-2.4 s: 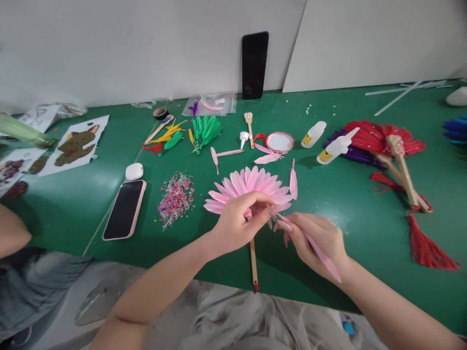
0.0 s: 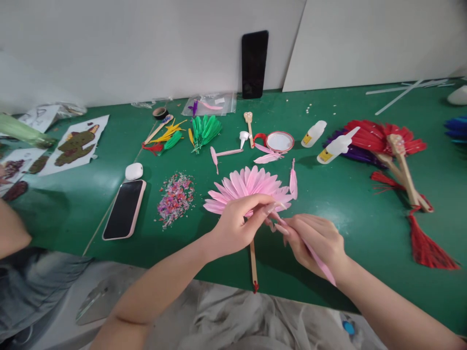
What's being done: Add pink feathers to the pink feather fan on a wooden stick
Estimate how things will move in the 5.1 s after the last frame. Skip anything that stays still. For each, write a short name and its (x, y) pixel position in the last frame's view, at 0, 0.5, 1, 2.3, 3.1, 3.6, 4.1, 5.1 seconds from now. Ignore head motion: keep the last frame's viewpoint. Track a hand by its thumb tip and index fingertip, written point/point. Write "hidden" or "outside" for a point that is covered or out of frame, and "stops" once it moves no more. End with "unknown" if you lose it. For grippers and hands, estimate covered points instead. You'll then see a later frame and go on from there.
long pink feather: (306, 245) (312, 243) (316, 234) (323, 225) (307, 238) (305, 244) (306, 244) (312, 240)
left hand: (274, 208)/(284, 208) (273, 208)/(276, 203) (273, 208)/(274, 209) (270, 205)/(272, 207) (271, 205)/(273, 207) stops
right hand: (282, 225)/(281, 238) (289, 222)/(283, 238) (290, 217)/(284, 239) (290, 203)/(288, 234) (283, 220)/(279, 237) (281, 226)/(279, 238) (286, 224)/(283, 239) (287, 222)/(282, 240)

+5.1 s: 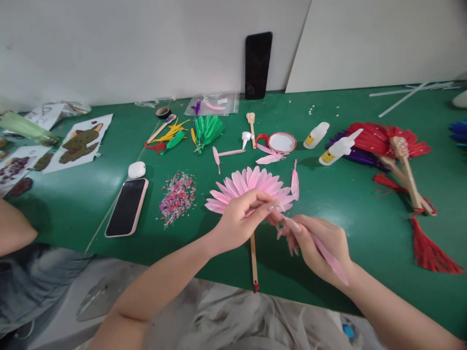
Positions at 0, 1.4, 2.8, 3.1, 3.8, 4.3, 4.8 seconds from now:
long pink feather: (314, 241) (316, 247) (312, 246) (312, 246) (316, 251) stops
left hand: (276, 206)/(278, 209) (276, 201)/(275, 209) (258, 203)/(264, 205) (257, 201)/(262, 204) (256, 194)/(257, 206) (271, 204)/(267, 214) (270, 220)/(262, 228)
right hand: (289, 223)/(283, 240) (293, 223)/(293, 250) (291, 223)/(293, 253) (292, 224)/(294, 253) (298, 229)/(300, 260) (294, 226)/(296, 256) (291, 231)/(292, 256)

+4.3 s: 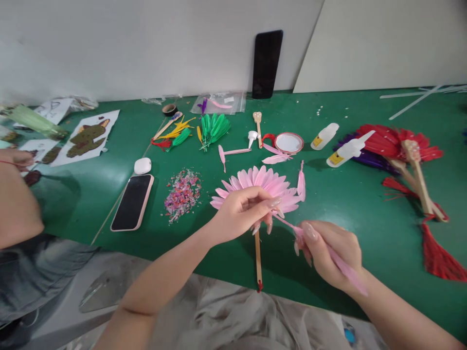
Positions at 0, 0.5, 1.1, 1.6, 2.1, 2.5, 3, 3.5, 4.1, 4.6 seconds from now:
long pink feather: (325, 249) (323, 252) (321, 261) (331, 229) (324, 235) (320, 236) (318, 240) (320, 240) (321, 235) (323, 239)
left hand: (280, 203)/(274, 213) (278, 219)/(269, 227) (282, 237)/(265, 243) (278, 212)/(271, 218) (268, 205)/(271, 209) (272, 206)/(274, 208) (269, 203)/(273, 204) (269, 201)/(276, 201) (271, 202)/(280, 199) (267, 199)/(283, 191)
right hand: (304, 226)/(304, 256) (300, 230)/(300, 256) (295, 243)/(294, 264) (344, 235)/(293, 254) (295, 212)/(294, 243) (290, 216)/(279, 231) (292, 221)/(287, 219) (291, 220)/(293, 225) (291, 218)/(297, 231) (286, 218)/(290, 231)

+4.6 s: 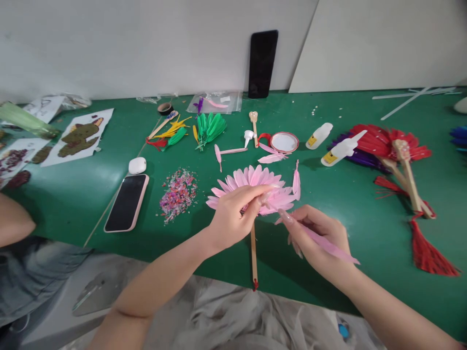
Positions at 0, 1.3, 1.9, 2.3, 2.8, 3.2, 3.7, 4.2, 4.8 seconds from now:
long pink feather: (316, 237) (313, 222) (323, 223) (320, 248) (320, 248) (314, 248) (307, 239) (298, 216) (304, 218)
left hand: (262, 199)/(278, 191) (258, 199)/(275, 190) (226, 180)/(234, 165) (169, 194)/(177, 185) (163, 196)/(171, 181) (164, 192)/(172, 180) (282, 202)/(275, 204) (267, 197)/(268, 203) (269, 204)/(272, 209)
right hand: (281, 217)/(285, 230) (285, 206)/(288, 225) (288, 207)/(288, 222) (289, 234)/(280, 231) (288, 236)/(280, 235) (285, 235)/(278, 235) (286, 227)/(283, 217) (296, 210)/(288, 237) (296, 210)/(290, 236)

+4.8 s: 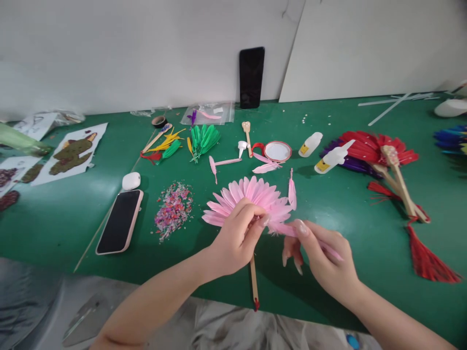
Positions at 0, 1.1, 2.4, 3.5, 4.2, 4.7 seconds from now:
long pink feather: (301, 234) (299, 234) (301, 236) (307, 243) (312, 235) (292, 238)
left hand: (264, 221)/(269, 226) (263, 221)/(268, 229) (263, 219)/(268, 227) (189, 215)/(186, 213) (291, 234)/(284, 234) (283, 248)/(274, 247)
right hand: (292, 226)/(289, 253) (295, 223)/(294, 255) (294, 229)/(293, 257) (304, 234)/(306, 263) (305, 223)/(306, 255) (287, 236)/(292, 256)

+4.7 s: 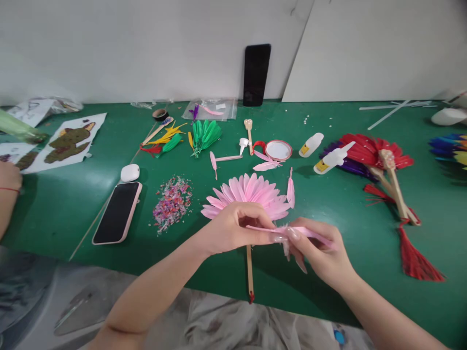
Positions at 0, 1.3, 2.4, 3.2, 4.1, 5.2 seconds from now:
long pink feather: (290, 232) (292, 232) (293, 231) (291, 253) (311, 240) (259, 293)
left hand: (282, 242)/(273, 241) (291, 252)/(271, 237) (287, 240)/(271, 239) (283, 263)/(276, 258) (292, 276)/(290, 274) (244, 283)/(239, 292)
right hand: (286, 230)/(289, 250) (285, 230)/(292, 254) (286, 226)/(292, 252) (313, 237)/(296, 240) (300, 214)/(303, 245) (247, 296)/(254, 307)

